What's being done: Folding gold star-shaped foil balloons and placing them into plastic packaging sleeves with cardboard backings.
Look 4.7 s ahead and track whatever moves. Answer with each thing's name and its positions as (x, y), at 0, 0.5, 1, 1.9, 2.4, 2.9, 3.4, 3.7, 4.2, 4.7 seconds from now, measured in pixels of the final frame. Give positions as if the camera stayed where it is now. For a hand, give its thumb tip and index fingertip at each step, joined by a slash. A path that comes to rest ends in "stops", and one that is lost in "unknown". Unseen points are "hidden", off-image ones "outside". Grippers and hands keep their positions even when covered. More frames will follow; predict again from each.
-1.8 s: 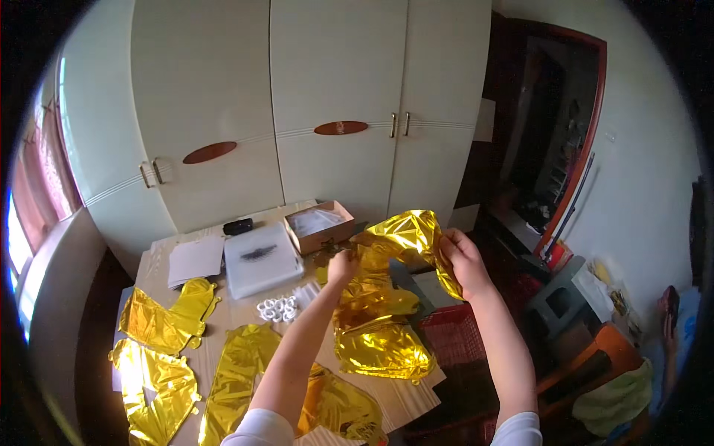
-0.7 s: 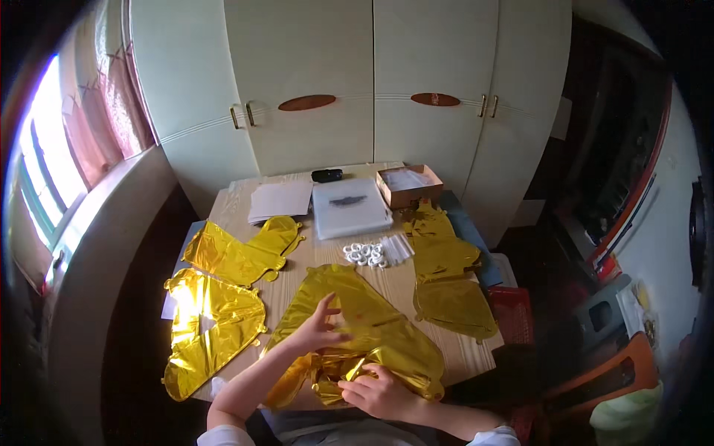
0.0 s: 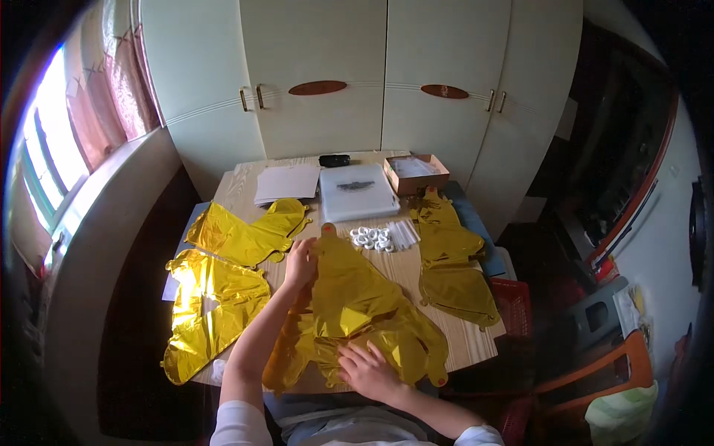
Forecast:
gold foil balloon with rounded lobes: (351, 312) (358, 330) stops
left hand: (314, 255)/(313, 237) (345, 320)/(340, 288) (344, 324)/(340, 291) (348, 321)/(344, 287) (264, 268)/(261, 258) (253, 266)/(254, 260) (253, 262)/(253, 259) (253, 260)/(253, 257) (248, 252)/(248, 251) (248, 251)/(248, 251)
right hand: (340, 372)/(343, 359) (398, 335)/(398, 322) (400, 312)/(397, 302) (396, 320)/(387, 311) (301, 275)/(292, 261) (276, 260)/(276, 257) (273, 261)/(274, 257) (268, 254)/(270, 253) (269, 260)/(268, 251) (268, 259)/(267, 257)

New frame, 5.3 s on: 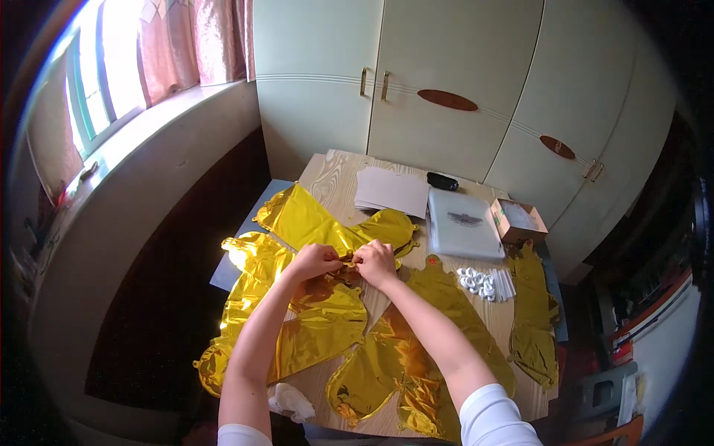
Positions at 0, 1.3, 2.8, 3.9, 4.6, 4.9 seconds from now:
gold foil balloon with angled arms: (331, 234) (321, 201) (470, 294) (451, 362) stops
left hand: (339, 265)/(335, 258) (279, 142)/(280, 138) (421, 314)/(425, 300) (431, 363)/(433, 331) (439, 374)/(443, 338) (439, 374)/(442, 337)
right hand: (355, 263)/(355, 263) (341, 283)/(348, 251) (534, 273)/(531, 260) (427, 431)/(431, 414) (466, 356)/(463, 340) (467, 353)/(469, 335)

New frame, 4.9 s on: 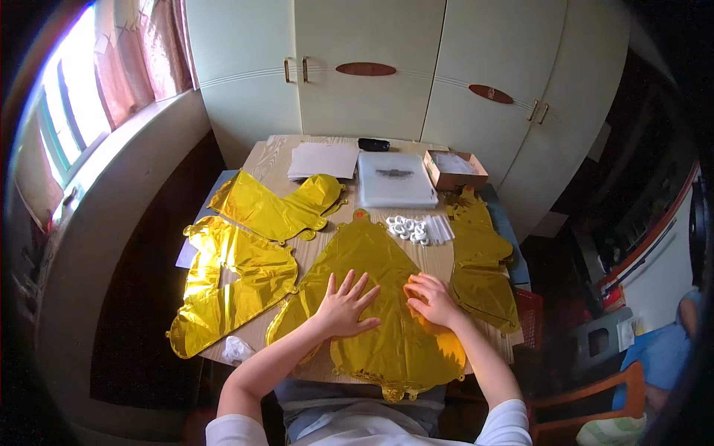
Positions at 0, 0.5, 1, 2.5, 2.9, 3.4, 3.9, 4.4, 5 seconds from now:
gold foil balloon with angled arms: (385, 309) (386, 307) (386, 306) (383, 310) (383, 314) (385, 320) (385, 320) (385, 320) (379, 328)
right hand: (409, 300)/(408, 282) (409, 285)/(422, 278) (413, 283)/(422, 274) (393, 305)/(391, 288) (391, 310)/(388, 267) (392, 313)/(388, 262) (392, 318)/(390, 289) (436, 384)/(441, 362) (398, 383)/(406, 377)

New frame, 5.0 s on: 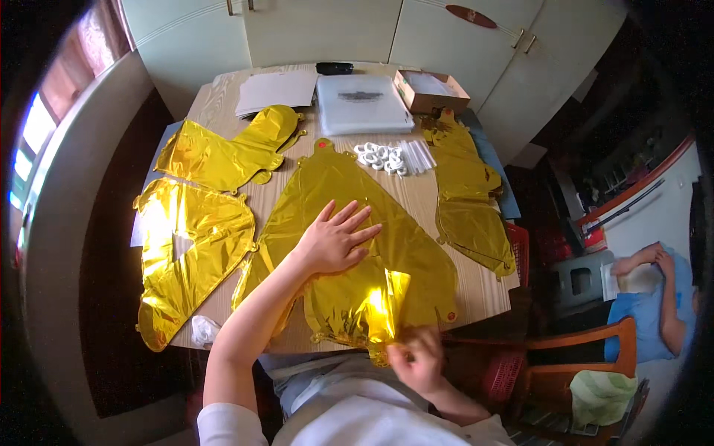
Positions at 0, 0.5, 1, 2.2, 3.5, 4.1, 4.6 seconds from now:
gold foil balloon with angled arms: (359, 284) (347, 286) (351, 290) (351, 290) (350, 296) stops
left hand: (366, 250)/(379, 224) (368, 282)/(380, 223) (365, 284)/(379, 222) unknown
right hand: (389, 346)/(397, 339) (341, 345)/(343, 341) (343, 351)/(342, 337) (384, 335)/(379, 277) (374, 346)/(379, 343) (372, 363)/(367, 345) (385, 331)/(381, 289)

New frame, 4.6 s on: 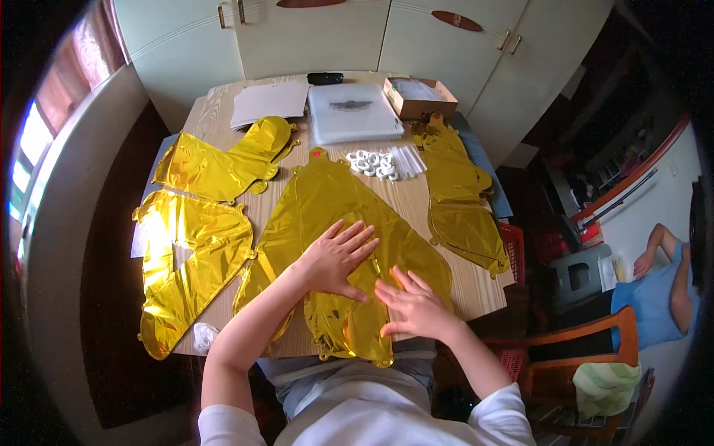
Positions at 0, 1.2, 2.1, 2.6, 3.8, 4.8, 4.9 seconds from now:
large gold foil balloon with red dots: (331, 234) (331, 234) (331, 234) (336, 233) (321, 246) stops
right hand: (383, 332)/(378, 291) (396, 347)/(391, 333) (407, 301)/(413, 269) (434, 281)/(446, 275) (374, 293)/(373, 278) (384, 302)/(376, 289) (383, 302)/(375, 289)

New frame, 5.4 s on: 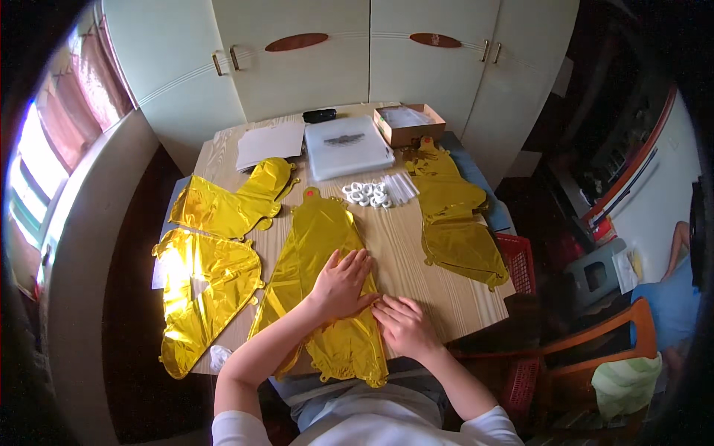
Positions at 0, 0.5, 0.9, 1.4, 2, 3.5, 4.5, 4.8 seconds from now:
left hand: (375, 294)/(369, 255) (376, 279)/(361, 234) (375, 277)/(357, 231) (374, 279)/(358, 232) (374, 279)/(359, 229) (360, 233)/(347, 203) (321, 302)/(311, 270) (291, 327)/(272, 305)
right hand: (385, 322)/(376, 309) (386, 322)/(378, 309) (386, 322)/(374, 308) (388, 322)/(375, 307) (384, 322)/(377, 312) (399, 324)/(384, 317) (360, 276)/(364, 246) (360, 276)/(364, 247)

